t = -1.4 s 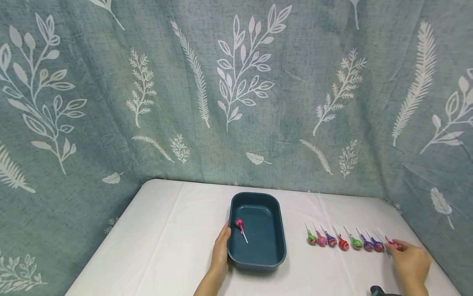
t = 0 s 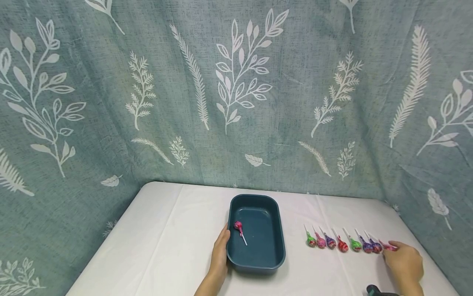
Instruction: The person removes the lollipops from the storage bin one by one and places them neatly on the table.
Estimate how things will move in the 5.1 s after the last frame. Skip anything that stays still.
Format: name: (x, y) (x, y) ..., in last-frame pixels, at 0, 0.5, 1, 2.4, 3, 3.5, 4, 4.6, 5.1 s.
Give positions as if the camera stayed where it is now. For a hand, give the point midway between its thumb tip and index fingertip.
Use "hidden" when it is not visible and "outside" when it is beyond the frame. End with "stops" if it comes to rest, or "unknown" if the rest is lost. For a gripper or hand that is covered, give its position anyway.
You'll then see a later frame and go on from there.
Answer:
pink lollipop: (239, 229) (239, 229) (239, 229) (239, 229) (239, 229) (241, 230) (240, 233) (242, 237) (252, 230)
right hand: (389, 244) (390, 246) (391, 242) (266, 217) (250, 226) (247, 228) (249, 229) (248, 232) (257, 228)

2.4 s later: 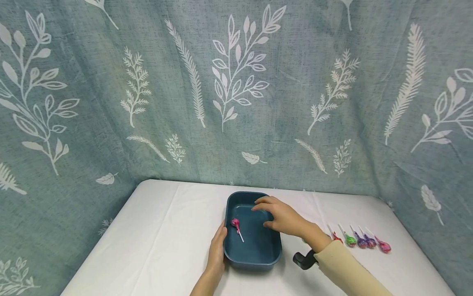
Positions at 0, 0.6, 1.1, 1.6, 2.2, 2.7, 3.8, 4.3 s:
pink lollipop: (236, 225) (236, 225) (237, 227) (237, 231) (238, 234) (248, 227) (277, 216) (316, 217)
right hand: (263, 215) (247, 224) (244, 226) (246, 226) (245, 229) (254, 225) (283, 216) (317, 214)

